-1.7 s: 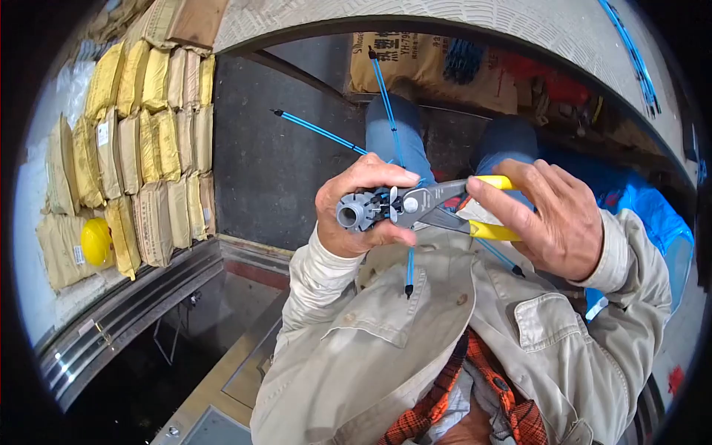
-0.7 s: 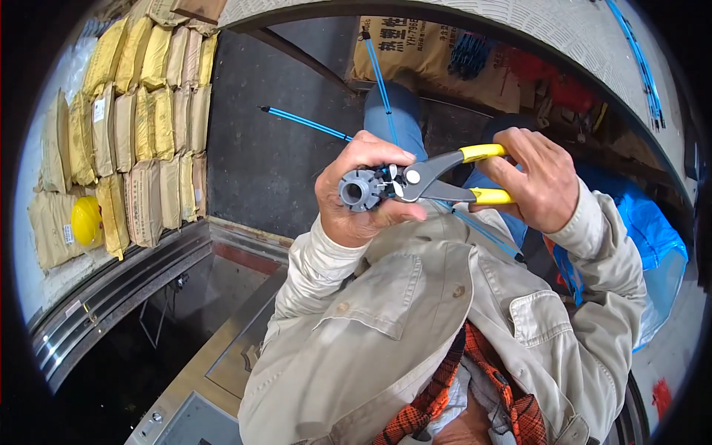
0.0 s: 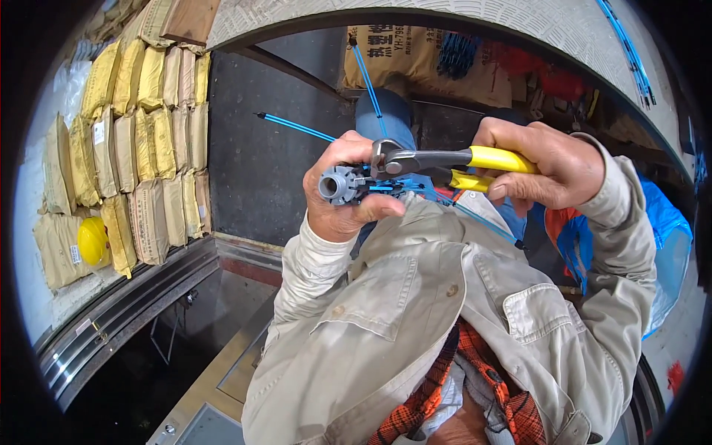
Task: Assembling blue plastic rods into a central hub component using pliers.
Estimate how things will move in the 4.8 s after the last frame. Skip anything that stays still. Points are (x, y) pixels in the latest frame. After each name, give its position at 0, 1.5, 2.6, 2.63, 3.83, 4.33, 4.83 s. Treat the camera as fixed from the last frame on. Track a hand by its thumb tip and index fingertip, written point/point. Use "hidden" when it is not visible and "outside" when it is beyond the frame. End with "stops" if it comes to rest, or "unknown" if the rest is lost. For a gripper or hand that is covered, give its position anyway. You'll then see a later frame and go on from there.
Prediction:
yellow-handled pliers: (454, 165) (471, 138) (534, 9) stops
blue rod assembly: (373, 184) (386, 151) (381, 185) (384, 185) (387, 172) (369, 123) (397, 130)
left hand: (410, 223)/(380, 157) (368, 175)/(368, 117) (304, 126)/(326, 111) (307, 125)/(330, 110) (370, 185)/(378, 177) (329, 120)/(326, 97) (371, 143)/(366, 108)
right hand: (498, 210)/(494, 173) (501, 178)/(477, 94) (403, 211)/(382, 172) (404, 206)/(384, 168) (373, 159)/(386, 158) (334, 88)/(348, 94) (379, 102)/(386, 105)

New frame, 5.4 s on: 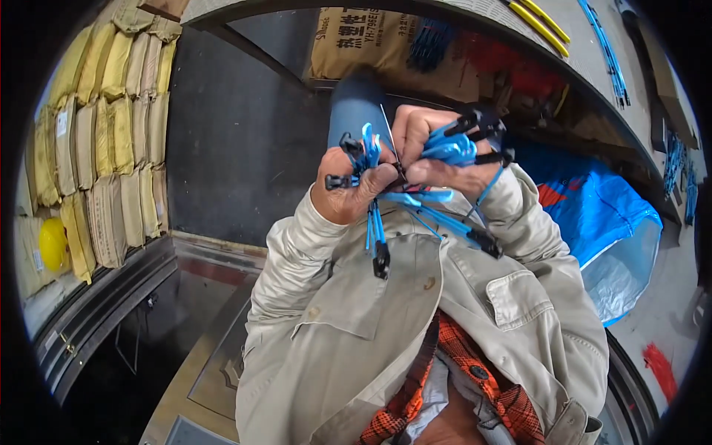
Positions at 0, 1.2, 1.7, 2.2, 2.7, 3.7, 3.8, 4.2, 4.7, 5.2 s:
blue rod assembly: (406, 184) (385, 165) (366, 158) (399, 166) (385, 179) (366, 164) (359, 158) (343, 154) (357, 121) (371, 148)
left hand: (397, 178)/(391, 164) (363, 169)/(365, 173) (345, 156)/(347, 161) (393, 177)/(379, 174) (378, 171)/(372, 181) (356, 176)/(357, 143) (345, 174)/(348, 142) (331, 160)/(342, 134) (351, 140)/(360, 111) (358, 155)/(367, 126)
right hand: (407, 176)/(420, 170) (393, 157)/(403, 150) (367, 145)/(369, 128) (386, 158)/(397, 151) (392, 152)/(403, 146) (378, 171)/(357, 108) (396, 171)/(359, 96) unknown

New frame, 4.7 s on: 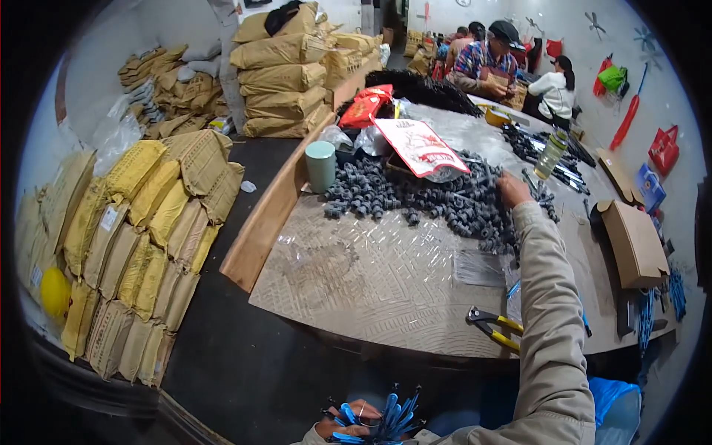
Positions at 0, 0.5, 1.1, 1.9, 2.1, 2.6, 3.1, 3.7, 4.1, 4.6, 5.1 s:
blue rod assembly: (376, 423) (383, 439) outside outside outside outside outside outside outside stops
gray notched plastic hub: hidden (504, 227) (412, 444) outside outside outside outside outside outside outside outside
left hand: (371, 433)/(379, 418) (374, 442)/(382, 425) outside/(397, 444) outside outside outside outside outside outside outside outside
right hand: (502, 185)/(500, 185) (506, 245)/(501, 214) outside/(402, 424) outside outside outside outside outside outside stops

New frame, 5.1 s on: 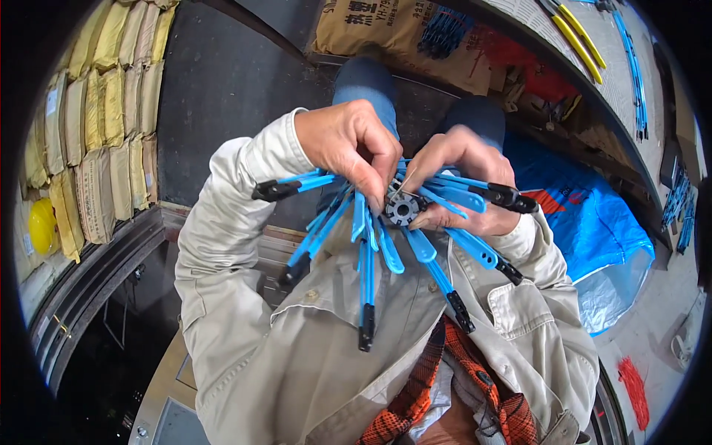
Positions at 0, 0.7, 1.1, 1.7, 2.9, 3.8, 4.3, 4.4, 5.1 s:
yellow-handled pliers: (573, 34) (573, 34) (573, 34) (573, 34) (573, 34) (573, 34) (573, 34) (573, 34) (542, 10)
blue rod assembly: (392, 217) (405, 119) (397, 107) (430, 107) (383, 204) (393, 206) (400, 200) (400, 196) (385, 109)
gray notched plastic hub: (403, 208) (412, 150) (417, 118) (456, 120) (381, 198) (387, 200) (396, 195) (397, 190) (379, 118)
left hand: (376, 209)/(371, 191) (340, 132)/(329, 106) (387, 130)/(353, 101) (434, 139)/(430, 113) (407, 239)/(401, 183) (413, 204)/(409, 183) (411, 198)/(407, 177) (412, 195)/(409, 177) (402, 126)/(400, 114)
right hand: (424, 228)/(420, 189) (436, 94)/(439, 73) (414, 110)/(416, 89) (457, 124)/(464, 103) (396, 219)/(402, 213) (431, 211)/(431, 197) (444, 190)/(425, 171) (442, 188)/(427, 169) (550, 15)/(568, 27)

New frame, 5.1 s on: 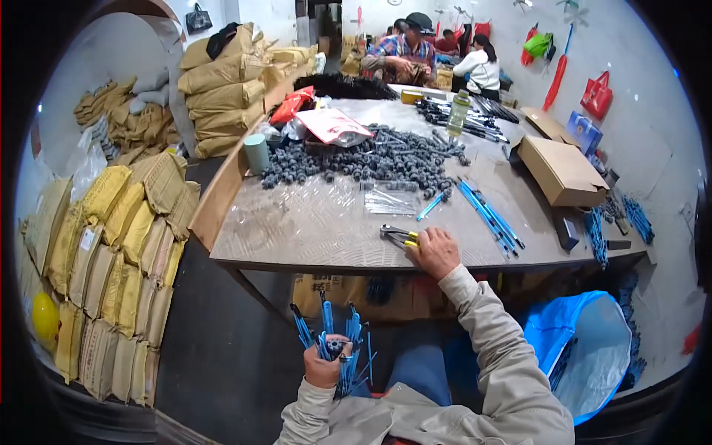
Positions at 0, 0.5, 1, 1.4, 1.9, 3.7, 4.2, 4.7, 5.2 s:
yellow-handled pliers: (412, 239) (387, 323) (379, 343) (381, 341) (385, 356) (398, 390) (392, 370) (394, 367) (403, 363)
blue rod assembly: (336, 343) (330, 352) (342, 370) (346, 365) (345, 371) (349, 390) (348, 383) (355, 375) (355, 379)
gray notched plastic hub: (334, 348) (327, 363) (336, 372) (338, 367) (340, 371) (345, 386) (346, 379) (351, 373) (351, 379)
left hand: (348, 350)/(345, 343) (346, 367)/(339, 356) (353, 378)/(348, 364) (351, 376)/(350, 359) (360, 381)/(355, 358) (367, 413)/(372, 380) (377, 392)/(363, 365) (377, 389)/(363, 366) (372, 401)/(364, 374)
right hand: (414, 241)/(428, 238) (395, 310)/(382, 301) (387, 318)/(370, 319) (382, 320)/(372, 315) (397, 350)/(397, 338) (435, 404)/(407, 395) (402, 378)/(400, 361) (396, 381)/(401, 371) (423, 377)/(432, 366)

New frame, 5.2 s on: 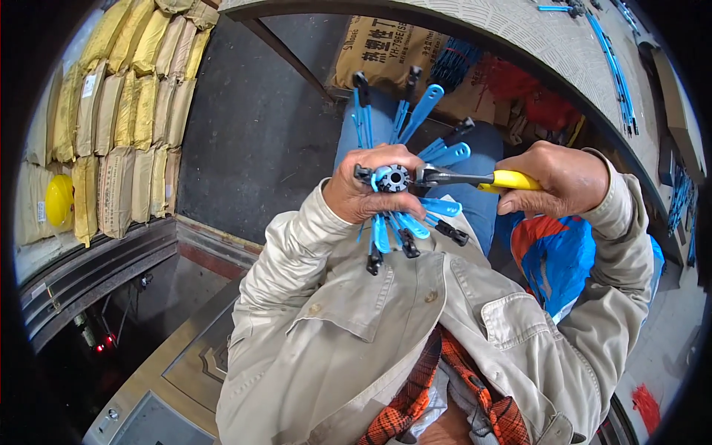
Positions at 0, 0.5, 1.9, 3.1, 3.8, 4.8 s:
yellow-handled pliers: (481, 180) (536, 54) (549, 39) stops
blue rod assembly: (397, 178) (308, 77) outside stops
left hand: (415, 221)/(418, 175) (278, 81)/(286, 54) (451, 121)/(481, 109) (482, 210)/(490, 195) (455, 191)/(462, 175) (458, 194)/(464, 180)
right hand: (500, 214)/(514, 203) (538, 75)/(555, 69) (631, 258)/(624, 266) (553, 222)/(557, 223) (561, 245)/(557, 248) (576, 240)/(588, 248)

